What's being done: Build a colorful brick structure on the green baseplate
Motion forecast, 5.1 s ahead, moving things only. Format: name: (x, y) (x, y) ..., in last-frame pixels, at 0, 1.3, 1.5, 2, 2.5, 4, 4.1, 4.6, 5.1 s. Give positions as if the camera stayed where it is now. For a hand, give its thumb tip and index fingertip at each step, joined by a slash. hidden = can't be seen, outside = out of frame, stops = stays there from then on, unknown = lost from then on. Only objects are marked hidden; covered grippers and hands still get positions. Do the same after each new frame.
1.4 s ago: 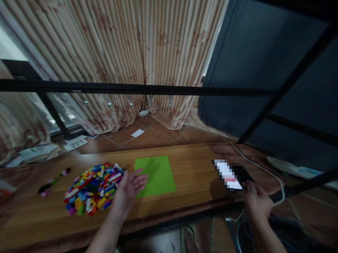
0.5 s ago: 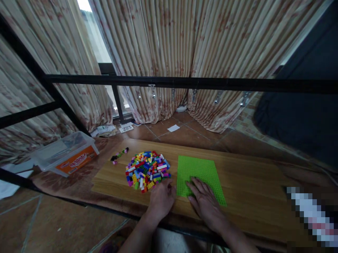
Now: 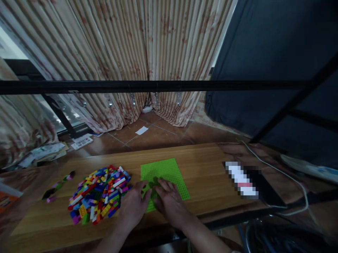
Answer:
green baseplate: (163, 183) (163, 185) (163, 186) (157, 192) stops
gray brick: (125, 202) (125, 202) (126, 202) (126, 204) (125, 205) (159, 174) (160, 177) (159, 179) (159, 180)
left hand: (152, 190)/(151, 184) (154, 196)/(151, 183) (137, 186)/(139, 179) (98, 186)/(103, 182) (105, 185)/(110, 187) (133, 184)/(139, 186) (136, 183)/(142, 181) (138, 186)/(140, 177) (135, 184)/(139, 185)
right hand: (157, 200)/(153, 189) (161, 187)/(161, 179) (157, 183)/(158, 179) (125, 209)/(123, 201) (126, 210)/(125, 206) (162, 175)/(158, 174) (163, 178)/(159, 177) (161, 180)/(159, 176) (136, 188)/(133, 181)

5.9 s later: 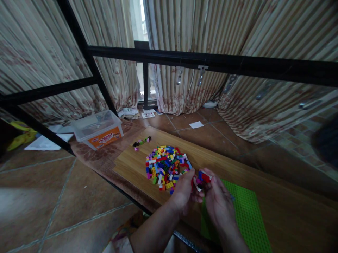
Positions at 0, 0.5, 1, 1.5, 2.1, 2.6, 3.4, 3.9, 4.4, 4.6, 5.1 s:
gray brick: (232, 197) (232, 197) (232, 197) (232, 197) (232, 197) (232, 197) (232, 197) (232, 197) (231, 194) (231, 193) (224, 188)
long white brick: (197, 185) (199, 181) (202, 178) (201, 171) (194, 170) (197, 170) (202, 173) (181, 190) stops
red and blue brick cluster: (202, 179) (199, 182) (202, 184) (188, 177) hidden hidden hidden hidden hidden hidden hidden
left hand: (195, 169)/(201, 179) (200, 174)/(200, 183) (200, 174)/(199, 180) (185, 168)/(190, 171) (182, 161)/(183, 161) (183, 161)/(183, 160) (196, 173)/(198, 177) (178, 174)/(180, 170) (200, 186)/(201, 181) (207, 202)/(210, 196) (201, 192)/(205, 192)
right hand: (213, 178)/(206, 171) (202, 183)/(198, 176) (209, 179)/(201, 176) (209, 171)/(202, 168) (198, 171)/(193, 166) (203, 171)/(198, 167) (211, 173)/(201, 171) (188, 176)/(186, 170) (226, 190)/(227, 185) (230, 195)/(226, 192) (227, 192)/(219, 185)

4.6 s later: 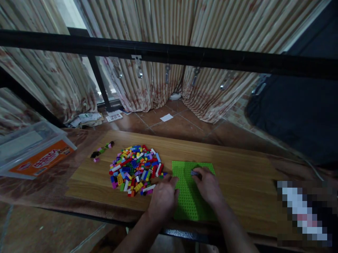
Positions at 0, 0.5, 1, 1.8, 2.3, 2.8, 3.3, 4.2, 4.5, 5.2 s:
gray brick: (194, 173) (188, 171) (189, 171) (197, 172) (202, 167) (197, 173) stops
blue brick: hidden hidden hidden (171, 175) (187, 173) stops
left hand: (176, 189)/(179, 183) (170, 183)/(174, 181) (136, 167)/(132, 164) (166, 176)/(170, 175) (185, 172)/(185, 171) (186, 174)/(187, 172) (187, 174)/(188, 172) (187, 175)/(190, 174) (187, 175)/(190, 173) (179, 172)/(185, 167)
right hand: (195, 175)/(192, 173) (192, 173)/(185, 169) (190, 173)/(188, 170) (198, 173)/(195, 169) (204, 169)/(201, 166) (199, 175)/(195, 173) (197, 176)/(194, 174) (196, 175)/(194, 175) (196, 174)/(193, 175) (195, 171)/(193, 169)

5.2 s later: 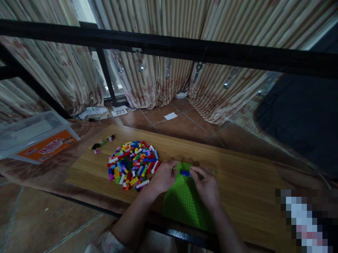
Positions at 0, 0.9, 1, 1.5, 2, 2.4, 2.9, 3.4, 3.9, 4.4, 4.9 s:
dark green brick: hidden hidden hidden hidden (130, 167) (157, 161) (209, 179) (201, 178) (194, 181) (181, 178) (181, 177)
left hand: (176, 171)/(182, 167) (155, 153)/(158, 151) (147, 148)/(150, 145) (86, 140)/(90, 138) (80, 140)/(84, 138) (114, 140)/(119, 140) (178, 171)/(182, 169) (182, 174)/(186, 169) (178, 175)/(183, 170) (177, 175)/(183, 170) (177, 178)/(183, 173)
right hand: (192, 171)/(190, 169) (199, 165)/(197, 164) (200, 164)/(197, 163) (145, 172)/(140, 168) (132, 170)/(125, 167) (157, 165)/(157, 158) (211, 176)/(207, 173) (201, 180)/(198, 178) (195, 185)/(194, 181) (183, 180)/(185, 181) (186, 178)/(184, 177)

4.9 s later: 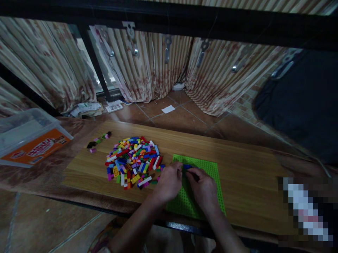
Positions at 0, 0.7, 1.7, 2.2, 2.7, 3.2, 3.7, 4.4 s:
gray brick: (196, 170) (196, 170) (196, 170) (196, 170) (195, 169) (195, 169) (195, 169) (205, 175)
blue brick: (187, 167) (187, 167) (187, 167) (185, 146) (185, 163) (185, 167) (185, 167) (193, 172)
left hand: (180, 173)/(185, 168) (182, 172)/(185, 163) (181, 170)/(183, 162) (181, 170)/(185, 165) (185, 175)/(186, 169) (183, 178)/(182, 165) (182, 171)/(185, 162) (193, 174)/(195, 174)
right hand: (189, 173)/(187, 172) (189, 172)/(187, 172) (192, 181)/(185, 175) (183, 146)/(182, 145) (188, 163)/(182, 161) (187, 164)/(185, 160) (191, 171)/(188, 165) (206, 178)/(203, 174)

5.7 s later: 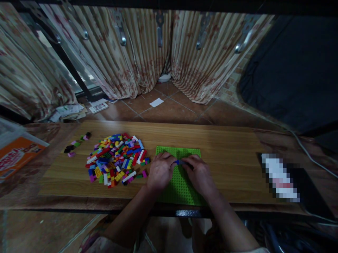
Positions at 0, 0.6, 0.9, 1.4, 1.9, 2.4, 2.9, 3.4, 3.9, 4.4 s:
left hand: (176, 162)/(177, 163) (175, 162)/(177, 164) (175, 163)/(177, 164) (175, 163)/(178, 162) (174, 164)/(177, 162) (174, 163)/(178, 162) (163, 173)/(169, 165) (166, 170)/(170, 164) stops

